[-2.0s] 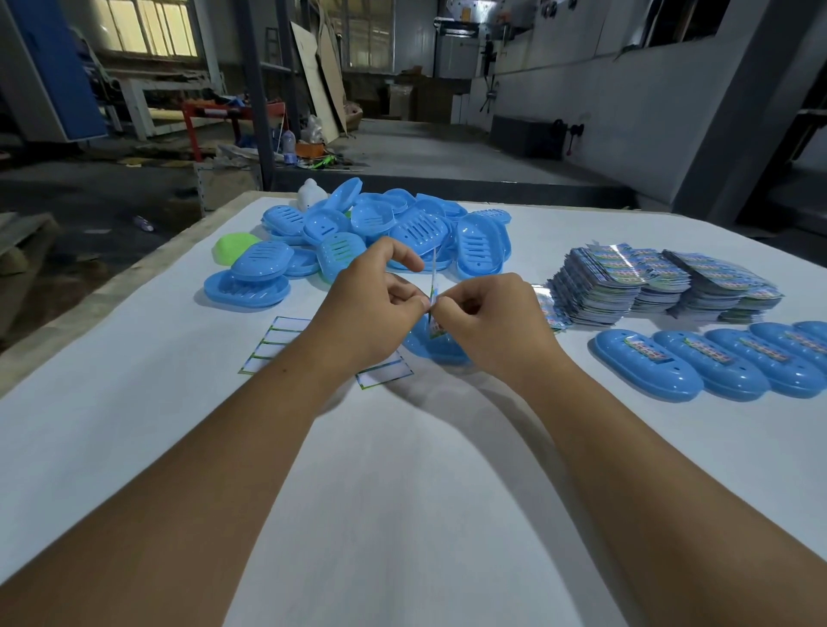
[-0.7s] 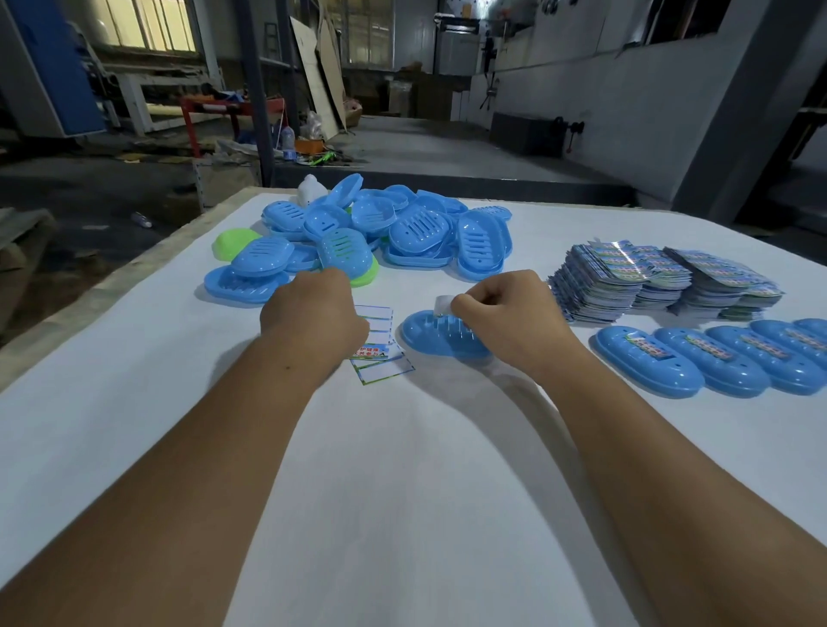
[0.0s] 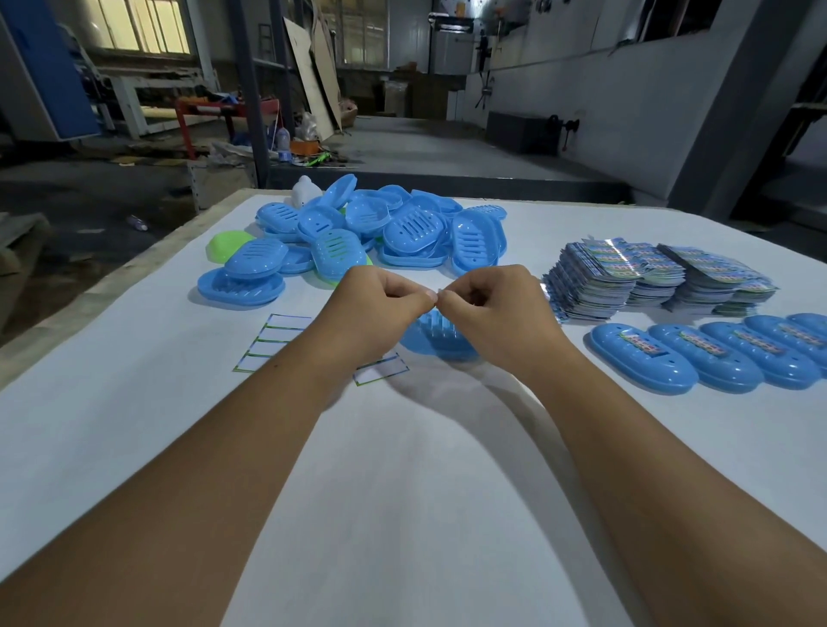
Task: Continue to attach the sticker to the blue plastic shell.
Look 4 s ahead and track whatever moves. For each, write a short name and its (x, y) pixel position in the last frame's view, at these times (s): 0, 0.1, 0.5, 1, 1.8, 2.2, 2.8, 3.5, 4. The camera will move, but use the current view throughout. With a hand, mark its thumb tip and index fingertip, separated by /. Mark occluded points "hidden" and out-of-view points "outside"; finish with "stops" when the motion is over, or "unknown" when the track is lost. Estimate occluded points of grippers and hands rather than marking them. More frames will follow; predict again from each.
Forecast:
blue plastic shell: (439, 335) (439, 335) (439, 335) (451, 339) (450, 340) (451, 343) (450, 337) (576, 348) (626, 342)
small colorful sticker: (435, 296) (432, 287) (439, 292) (444, 318) (447, 320) hidden hidden (573, 340) hidden
left hand: (434, 290)/(434, 308) (432, 281)/(431, 300) (425, 282)/(423, 296) (430, 312)/(426, 325) (436, 316)/(421, 334) (435, 310)/(417, 326) (422, 296)/(406, 292) (420, 302)/(411, 289) (418, 308)/(412, 297)
right hand: (444, 296)/(449, 315) (431, 291)/(433, 311) (455, 290)/(462, 315) (454, 311)/(480, 334) (454, 316)/(475, 336) (451, 308)/(480, 319) (437, 313)/(447, 291) (557, 345)/(587, 326) (608, 339)/(614, 309)

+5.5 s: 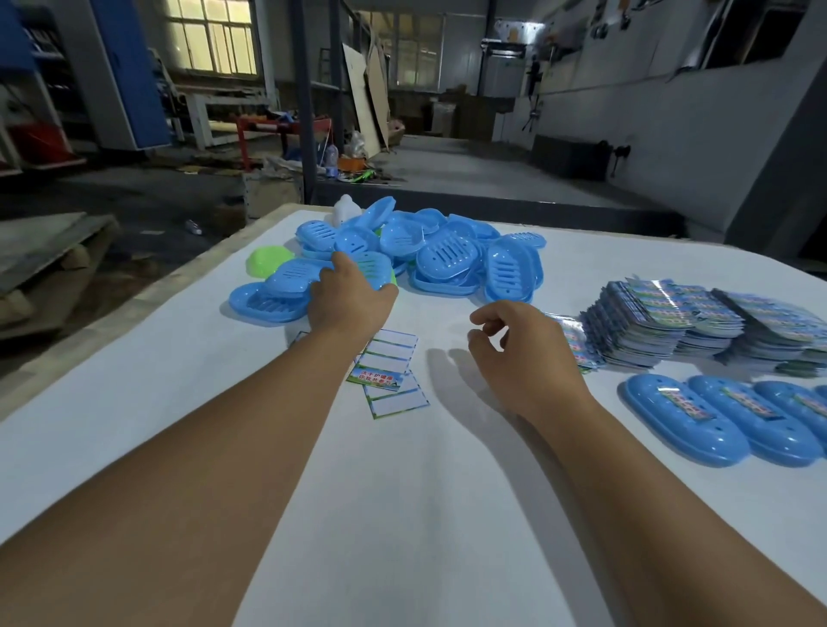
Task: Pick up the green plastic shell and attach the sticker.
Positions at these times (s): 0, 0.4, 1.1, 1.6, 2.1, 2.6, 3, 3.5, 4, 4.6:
blue plastic shell: (370, 269) (429, 310) (468, 370) (465, 369) (467, 378) stops
mostly empty sticker sheet: (384, 359) (384, 359) (397, 361) (393, 348) (469, 306) (473, 304) (470, 309) (472, 313) (467, 305) (465, 301)
small colorful sticker: (376, 378) hidden hidden (389, 367) (466, 339) (469, 337) (468, 341) hidden hidden hidden
left hand: (389, 284)/(345, 267) (430, 333)/(413, 294) (400, 360)/(379, 329) (399, 338)/(385, 301) (443, 314)/(409, 295) (446, 328)/(413, 301) (447, 335)/(417, 307) (456, 339)/(434, 316) (453, 339)/(437, 322) (451, 330)/(437, 320)
right hand: (476, 330)/(473, 317) (477, 327)/(484, 302) (461, 383)/(474, 340) (457, 381)/(471, 336) (484, 327)/(490, 305) (486, 322)/(496, 302) (482, 329)/(494, 337) (476, 347)/(479, 363) (483, 350)/(479, 368) (481, 343)/(469, 362)

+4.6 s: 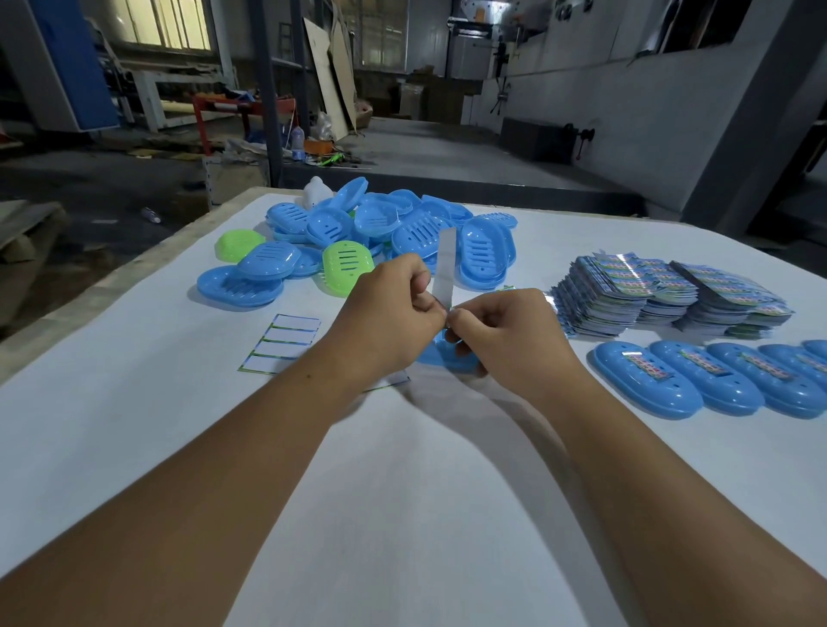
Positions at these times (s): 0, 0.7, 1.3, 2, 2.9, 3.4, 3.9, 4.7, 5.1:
blue plastic shell: (447, 352) (447, 352) (447, 352) (447, 352) (447, 352) (448, 350) (448, 352) (470, 352) (602, 378)
mostly empty sticker sheet: (445, 273) (386, 313) (341, 337) stops
small colorful sticker: hidden (456, 321) (456, 312) (458, 304) (450, 323) (445, 331) (453, 334) (466, 340) hidden
left hand: (430, 305)/(416, 295) (353, 318)/(344, 308) (417, 292)/(404, 303) (454, 294)/(457, 313) (442, 309)/(435, 324) (430, 320)/(425, 336) (439, 320)/(417, 337) (422, 295)/(412, 292) (432, 306)/(418, 295)
right hand: (460, 316)/(448, 336) (484, 322)/(474, 346) (473, 311)/(479, 334) (463, 301)/(466, 329) (462, 317)/(492, 345) (461, 326)/(479, 351) (458, 323)/(486, 348) (444, 348)/(453, 316) (559, 359)/(598, 374)

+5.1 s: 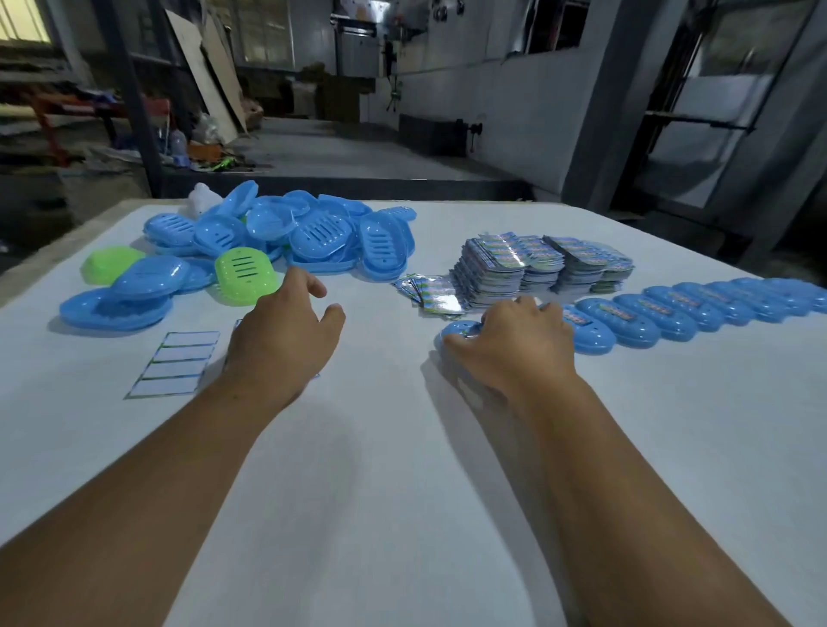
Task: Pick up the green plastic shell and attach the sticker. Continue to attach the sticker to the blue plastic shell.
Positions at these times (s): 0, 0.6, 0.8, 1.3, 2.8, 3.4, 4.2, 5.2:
blue plastic shell: (470, 339) (514, 329) (498, 339) stops
green plastic shell: (246, 274) (246, 274) (246, 274) (231, 267) (334, 335) (299, 344) stops
colorful sticker sheet: hidden hidden hidden hidden (424, 289) (328, 294) (355, 316) (359, 338)
left hand: (333, 301)/(318, 292) (336, 307)/(324, 301) (332, 309)/(322, 314) (273, 287)/(237, 261) (341, 344)/(353, 298) (311, 258)/(319, 294) (329, 278)/(327, 301) (348, 292)/(353, 301)
right hand: (455, 333)/(489, 341) (507, 325)/(517, 302) (468, 307)/(473, 294) (334, 305)/(331, 282) (452, 305)/(455, 313) (349, 302)/(357, 308) (373, 281)/(381, 268) (364, 299)/(364, 328)

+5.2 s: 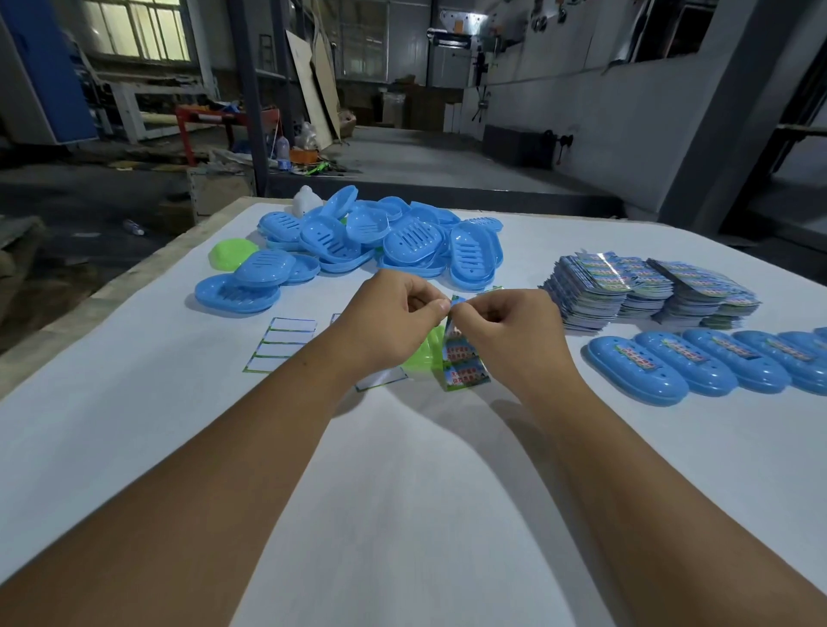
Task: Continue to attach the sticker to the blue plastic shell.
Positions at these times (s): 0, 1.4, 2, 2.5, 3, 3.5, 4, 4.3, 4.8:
colorful sticker sheet: (461, 346) (365, 348) (331, 336) stops
small colorful sticker: (457, 304) (460, 314) (461, 312) (460, 311) (457, 305) (441, 323) (438, 334) stops
left hand: (445, 299)/(449, 309) (351, 289)/(328, 301) (440, 303)/(431, 320) (452, 310)/(457, 324) (454, 296)/(444, 308) (427, 316)/(410, 335) (421, 326)/(404, 337) (426, 325)/(402, 329) (430, 313)/(403, 313)
right hand: (461, 308)/(461, 336) (479, 314)/(490, 335) (472, 311)/(482, 335) (468, 313)/(481, 337) (466, 302)/(469, 328) (453, 314)/(468, 337) (448, 326)/(467, 349) (446, 330)/(464, 346) (446, 320)/(477, 314)

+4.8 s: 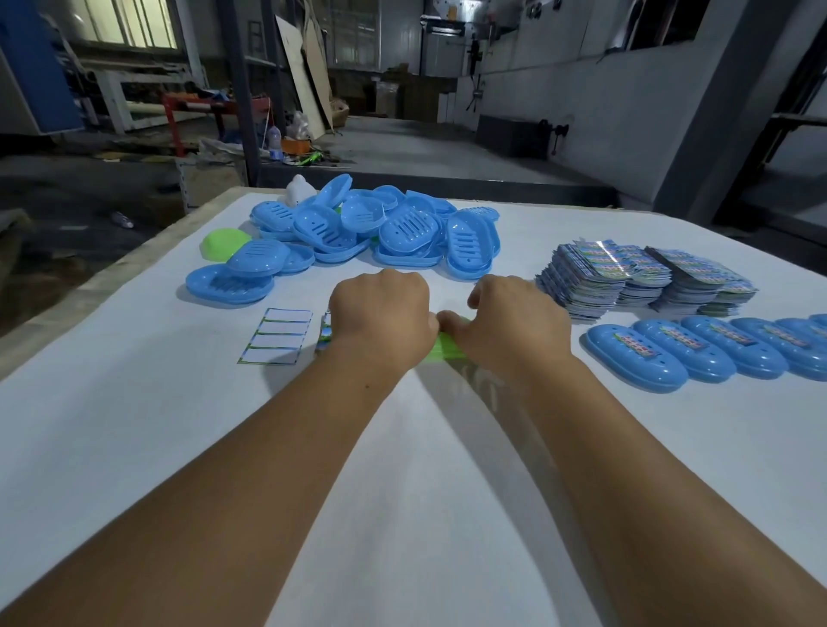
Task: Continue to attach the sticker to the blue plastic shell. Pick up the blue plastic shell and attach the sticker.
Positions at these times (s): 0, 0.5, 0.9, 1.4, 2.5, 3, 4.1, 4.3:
green plastic shell: (442, 344) (434, 334) (529, 343) (592, 344) (626, 354) stops
blue plastic shell: (257, 259) (257, 259) (257, 259) (257, 259) (260, 254) (274, 256) (424, 328) (424, 329)
colorful sticker sheet: (324, 332) (324, 332) (324, 332) (324, 332) (324, 332) (324, 332) (346, 337) (347, 340)
small colorful sticker: (443, 323) (447, 322) (535, 336) hidden (629, 342) stops
left hand: (428, 303)/(400, 303) (393, 280)/(379, 279) (412, 315)/(387, 304) (413, 316)/(386, 303) (301, 269)/(257, 242) (294, 269)/(265, 249) (361, 326)/(328, 294) (367, 338)/(338, 287)
right hand: (444, 310)/(475, 303) (443, 330)/(439, 298) (520, 338)/(550, 338) (592, 335)/(618, 325) (417, 308)/(417, 292) (415, 310)/(414, 296) (423, 351)/(425, 308) (418, 350)/(425, 308)

